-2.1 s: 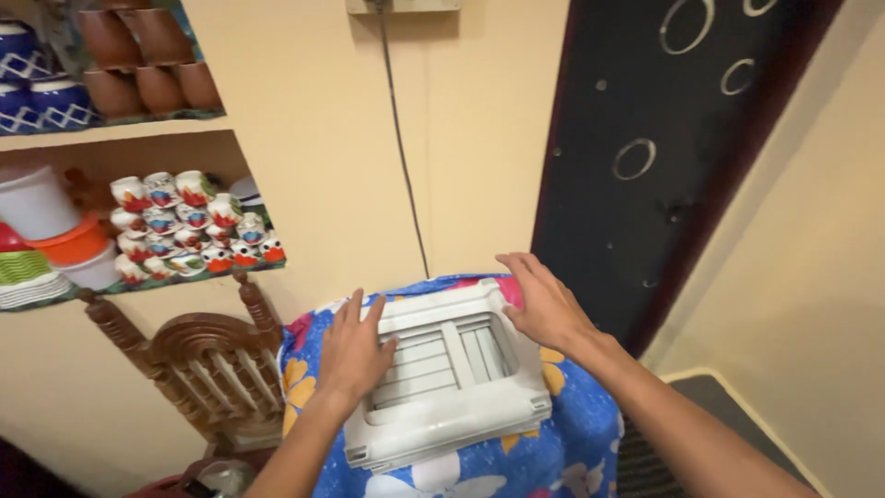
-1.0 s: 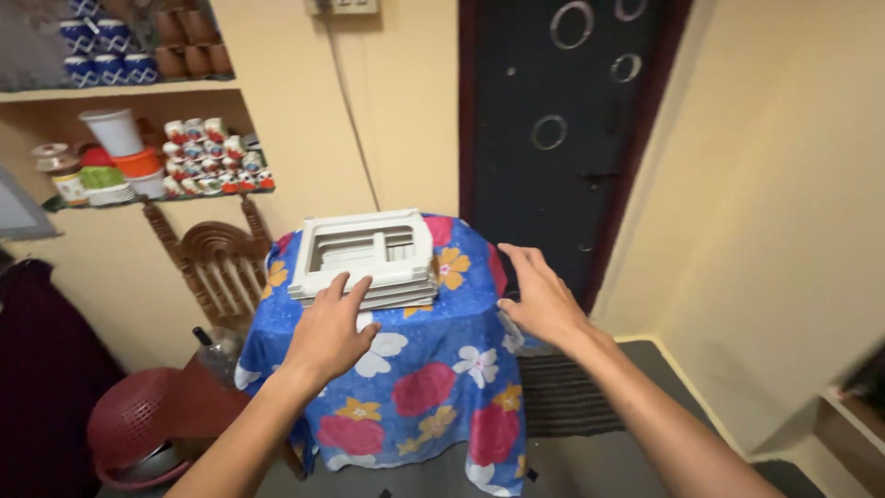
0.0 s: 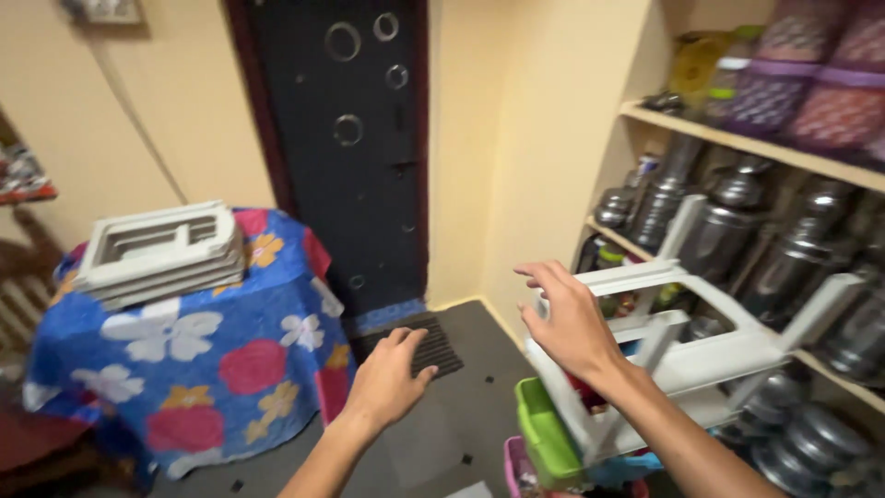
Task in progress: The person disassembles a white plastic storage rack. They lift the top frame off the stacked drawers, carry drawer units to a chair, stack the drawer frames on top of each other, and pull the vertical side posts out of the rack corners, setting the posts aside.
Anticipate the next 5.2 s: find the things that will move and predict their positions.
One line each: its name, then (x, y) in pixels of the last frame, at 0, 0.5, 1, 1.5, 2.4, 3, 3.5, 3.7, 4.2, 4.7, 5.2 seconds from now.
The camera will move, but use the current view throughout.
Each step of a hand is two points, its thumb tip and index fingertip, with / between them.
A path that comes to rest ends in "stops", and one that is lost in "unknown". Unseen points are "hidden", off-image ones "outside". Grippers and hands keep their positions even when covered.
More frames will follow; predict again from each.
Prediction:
white plastic rack post: (819, 311) (819, 311) (819, 311) (808, 311) (800, 311) (801, 312) (804, 316) (814, 315) (800, 331) (800, 322) (794, 328)
left hand: (433, 371)/(420, 329) (701, 348)/(702, 313) (711, 387)/(700, 339) (679, 399)/(654, 362) (676, 396)/(657, 355) (675, 394)/(654, 354) (680, 397)/(659, 349) (677, 399)/(657, 351) (676, 399)/(654, 348) stops
right hand: (523, 306)/(519, 268) (770, 278)/(771, 252) (807, 286)/(811, 267) (797, 288)/(806, 267) (787, 295)/(799, 276) (791, 292)/(808, 275) (791, 294)/(806, 281) (797, 281)/(810, 280) (760, 278)/(766, 283) (783, 267)/(791, 287) (763, 276)/(764, 284)

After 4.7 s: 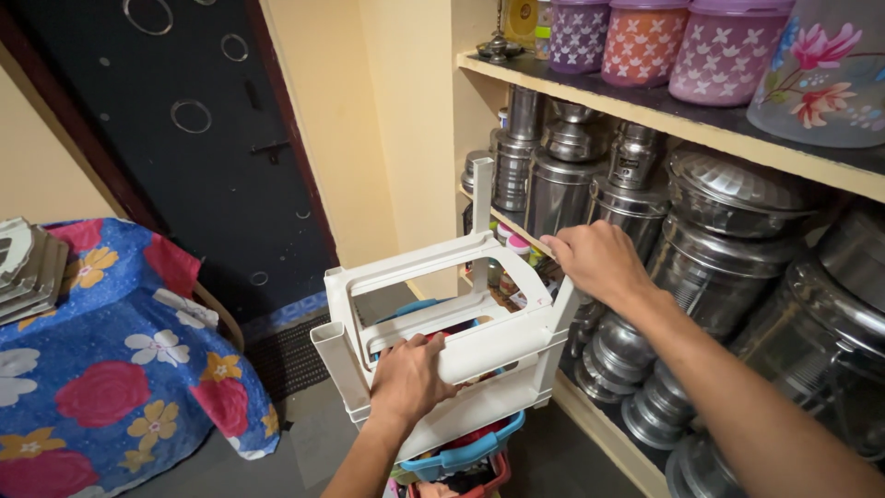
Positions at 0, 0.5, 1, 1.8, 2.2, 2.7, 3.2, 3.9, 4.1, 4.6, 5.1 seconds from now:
white plastic rack post: (566, 297) (555, 306) (560, 302) (565, 300) (550, 322) (565, 300) (565, 291) (557, 306) (561, 303) (565, 307) (557, 305)
right hand: (545, 237)/(563, 257) (520, 251)/(533, 257) (530, 255)/(545, 262) (543, 247)/(551, 252) (491, 266)/(514, 278) (542, 240)/(559, 253) (526, 219)/(541, 222) (523, 261)/(530, 254) (545, 259)/(544, 253) (544, 275)/(569, 274) (531, 276)/(558, 263)

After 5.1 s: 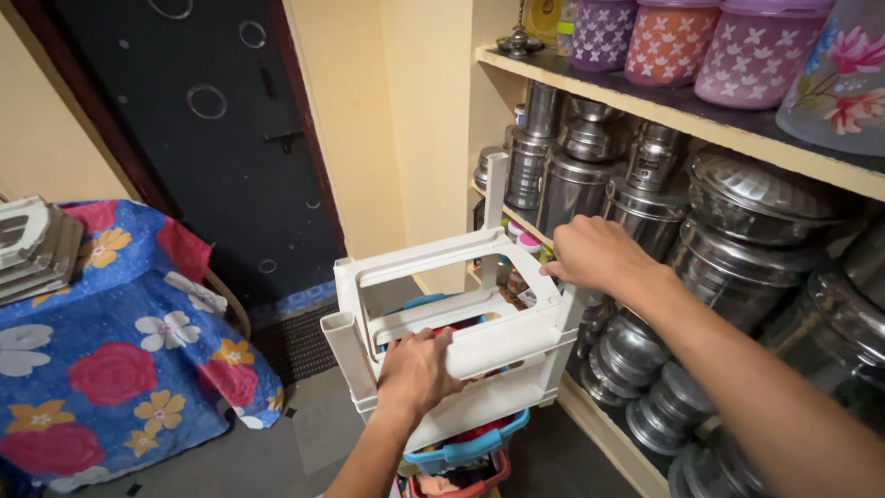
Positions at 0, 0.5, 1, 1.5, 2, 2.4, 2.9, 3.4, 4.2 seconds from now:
white plastic rack post: (571, 304) (587, 297) (566, 307) (609, 276) (470, 219) (250, 231) outside outside (1, 241)
left hand: (459, 388)/(448, 334) (462, 387)/(451, 335) (462, 387)/(449, 332) (464, 389)/(448, 331) (490, 305)/(468, 248) (219, 271)/(195, 227) outside outside outside
right hand: (545, 274)/(573, 262) (566, 271)/(600, 269) (535, 289)/(556, 263) (603, 246)/(626, 247) (496, 173)/(500, 201) (241, 174)/(274, 207) outside outside outside/(19, 244)

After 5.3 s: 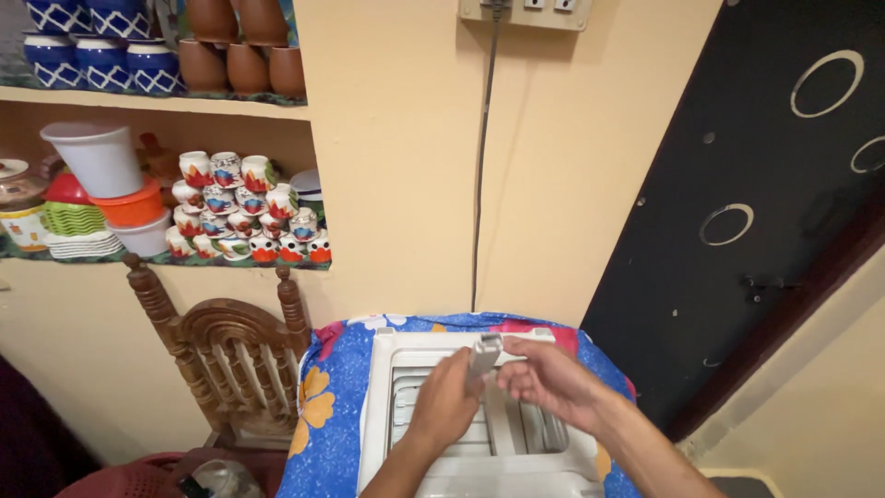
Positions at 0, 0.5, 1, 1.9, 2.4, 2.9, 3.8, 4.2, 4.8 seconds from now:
white plastic rack post: (483, 360) (493, 381) (531, 407) (517, 407) (511, 409) (512, 408) (504, 391) stops
left hand: (482, 382)/(475, 362) (494, 382)/(517, 377) (446, 389)/(432, 370) (399, 427)/(374, 421) (401, 428)/(374, 422) (400, 428)/(373, 423) (401, 416)/(370, 425) (458, 375)/(429, 358) outside/(770, 470)
right hand: (511, 345)/(498, 357) (502, 377)/(483, 360) (531, 410)/(545, 407) (508, 417)/(526, 415) (508, 419)/(522, 404) (519, 410)/(523, 397) (475, 421)/(513, 395) (469, 393)/(481, 365) (723, 483)/(630, 422)

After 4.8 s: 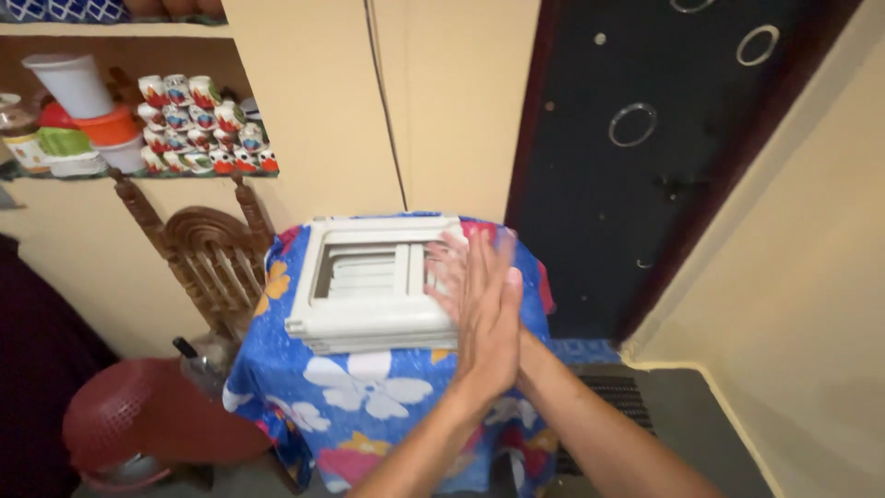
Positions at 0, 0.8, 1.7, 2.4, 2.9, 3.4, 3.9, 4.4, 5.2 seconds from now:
left hand: (517, 279)/(509, 236) outside outside unknown
right hand: (491, 256)/(449, 233) outside unknown

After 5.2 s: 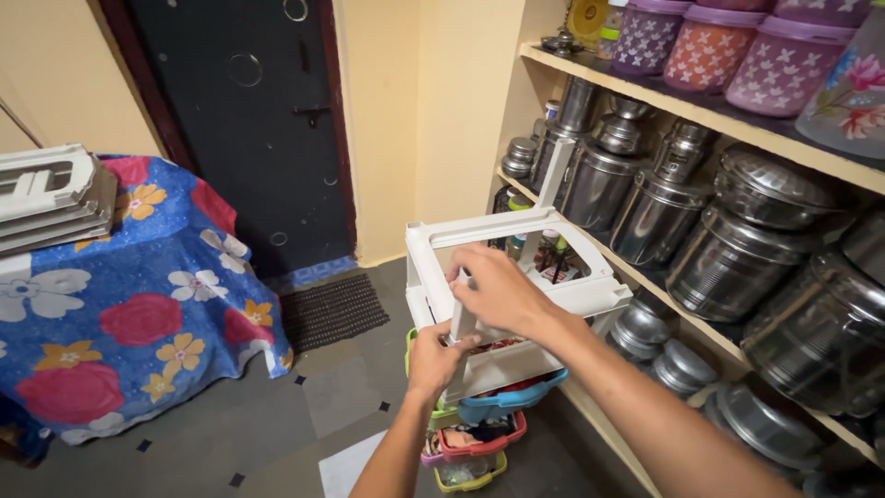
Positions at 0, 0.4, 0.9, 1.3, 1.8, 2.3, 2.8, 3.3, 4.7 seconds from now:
white plastic rack post: (462, 310) (458, 312) (477, 307) (467, 275) (319, 288) (180, 263) (79, 234) (58, 189) (85, 192)
left hand: (477, 339)/(471, 325) (473, 342)/(467, 326) (469, 344)/(460, 319) (460, 343)/(429, 314) (330, 328)/(329, 326) (194, 295)/(196, 294) (10, 279)/(5, 289) outside outside
right hand: (457, 286)/(459, 279) (454, 285)/(454, 277) (487, 282)/(487, 274) (475, 243)/(477, 237) (308, 245)/(315, 232) (172, 282)/(182, 276) (68, 232)/(88, 242) (40, 179)/(59, 172) (65, 191)/(90, 184)

